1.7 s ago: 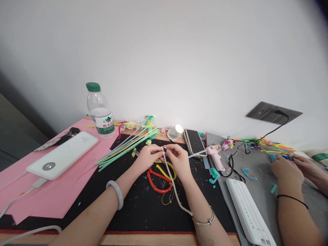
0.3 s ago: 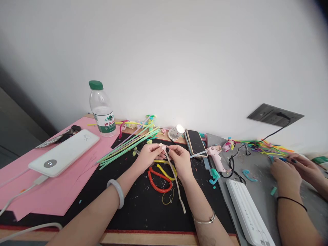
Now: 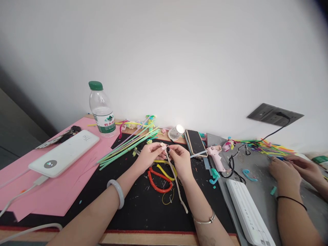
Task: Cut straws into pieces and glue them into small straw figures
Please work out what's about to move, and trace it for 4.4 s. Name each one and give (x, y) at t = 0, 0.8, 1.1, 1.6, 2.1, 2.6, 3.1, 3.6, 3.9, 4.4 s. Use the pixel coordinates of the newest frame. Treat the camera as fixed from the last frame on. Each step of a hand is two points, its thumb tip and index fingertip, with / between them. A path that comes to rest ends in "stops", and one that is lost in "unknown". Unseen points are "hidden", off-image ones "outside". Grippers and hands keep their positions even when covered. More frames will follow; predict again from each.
left hand: (166, 147)/(167, 148) (166, 148)/(165, 152) (165, 148)/(164, 151) (165, 147)/(163, 146) (163, 146)/(165, 148) (164, 146)/(165, 148) (163, 145)/(164, 148) (163, 146)/(163, 148) (163, 145)/(163, 146) (162, 145)/(159, 149)
right hand: (169, 149)/(168, 148) (170, 148)/(170, 148) (169, 149)/(168, 149) (168, 149)/(168, 149) (168, 149)/(167, 148) (164, 151)/(164, 153) (164, 151)/(163, 153) stops

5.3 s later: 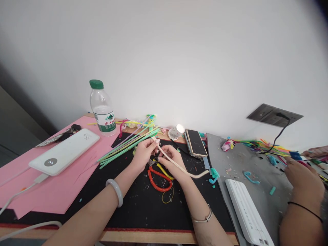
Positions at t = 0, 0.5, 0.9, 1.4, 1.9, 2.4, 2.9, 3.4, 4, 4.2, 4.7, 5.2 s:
long pale pink straw: (179, 167) (184, 164) (186, 148) (180, 143) (165, 143) (165, 143) (169, 141) (178, 141) (182, 140) (182, 140) (179, 140) (181, 143)
left hand: (160, 141)/(159, 148) (163, 145)/(163, 148) (164, 146)/(161, 152) (170, 163)/(164, 165) (170, 170)/(163, 173) (167, 166)/(165, 169) (167, 164)/(164, 166) (169, 150)/(167, 159) (156, 152)/(151, 156) (168, 160)/(165, 158) (168, 156)/(164, 160) (165, 152)/(167, 153)
right hand: (159, 158)/(160, 153) (165, 150)/(166, 155) (171, 147)/(172, 156) (171, 148)/(173, 158) (164, 154)/(165, 164) (163, 156)/(171, 162) (168, 155)/(171, 162) (172, 147)/(171, 155) (176, 145)/(177, 154) (175, 146)/(175, 155) (173, 148)/(176, 157) (171, 147)/(171, 157)

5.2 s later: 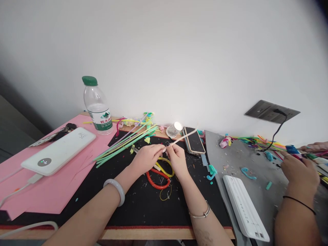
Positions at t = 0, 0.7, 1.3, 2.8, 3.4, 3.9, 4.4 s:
long pale pink straw: (178, 140) (145, 119) (141, 120) (149, 118) (151, 122) (158, 135) (158, 137)
red and yellow scissors: (157, 174) (154, 168) (157, 164) (172, 156) (170, 159) stops
left hand: (163, 149)/(165, 151) (144, 133)/(146, 138) (141, 132)/(143, 137) (144, 132)/(146, 137) (144, 132)/(145, 139) (152, 139)/(148, 147) (152, 141)/(148, 147)
right hand: (169, 145)/(168, 154) (164, 174)/(161, 164) (165, 170)/(159, 166) (166, 158)/(173, 161) (166, 160)/(168, 167) (165, 157)/(169, 168) (162, 156)/(168, 169)

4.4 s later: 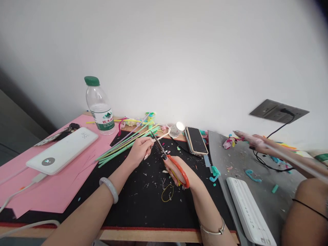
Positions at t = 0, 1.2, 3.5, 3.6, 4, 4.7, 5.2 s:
long pale pink straw: (160, 137) (162, 140) (162, 141) (162, 141) (159, 142) (142, 119) (141, 116)
red and yellow scissors: (170, 161) hidden hidden (179, 152) (162, 164) (163, 163) (158, 172)
left hand: (154, 141)/(150, 148) (150, 145)/(148, 149) (151, 145)/(154, 144) (151, 142)/(152, 142) (148, 142)/(147, 141) (136, 128)/(135, 128) (136, 127)/(134, 126)

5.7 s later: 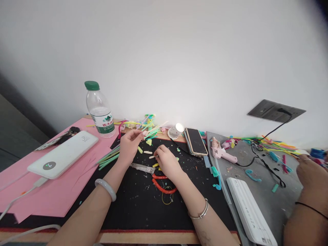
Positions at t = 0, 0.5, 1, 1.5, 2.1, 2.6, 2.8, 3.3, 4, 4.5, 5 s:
long pale pink straw: (153, 129) (150, 133) (154, 143) (153, 143) (153, 143) (165, 163) (166, 164) stops
short pale pink straw piece: (152, 157) (152, 151) (160, 147) (159, 148) (160, 146) (164, 144) (163, 147) hidden hidden hidden hidden
left hand: (145, 133)/(143, 134) (139, 129)/(137, 136) (153, 137)/(151, 142) (154, 138)/(157, 141) (152, 137)/(155, 137) (163, 147)/(166, 146) (164, 148)/(167, 147) (163, 149)/(165, 152) (164, 149)/(166, 145) (165, 150)/(165, 145) (163, 149)/(160, 152)
right hand: (157, 156)/(154, 157) (160, 155)/(153, 153) (166, 151)/(162, 148) (164, 151)/(162, 151) (165, 150)/(164, 150) (167, 146)/(169, 150) (165, 148)/(167, 153) (164, 150)/(166, 155) (165, 150)/(165, 154) stops

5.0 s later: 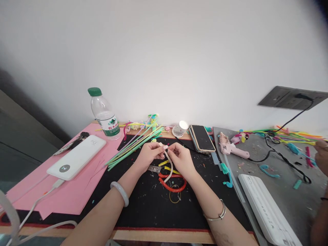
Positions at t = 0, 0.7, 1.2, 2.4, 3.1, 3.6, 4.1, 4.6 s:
long pale pink straw: (171, 165) (166, 150) (175, 163) (165, 155) (176, 146) (177, 148) (171, 150) (176, 150)
left hand: (167, 148)/(165, 152) (165, 144)/(163, 149) (167, 145)/(166, 148) (161, 139)/(162, 144) (169, 149)/(164, 155) (171, 149)/(168, 155) (166, 144)/(163, 151) (175, 161)/(170, 165)
right hand: (169, 151)/(168, 153) (167, 150)/(166, 151) (167, 148)/(167, 154) (164, 154)/(164, 147) (173, 144)/(177, 152) (176, 144)/(179, 154) (172, 148)/(177, 160) (176, 144)/(180, 154)

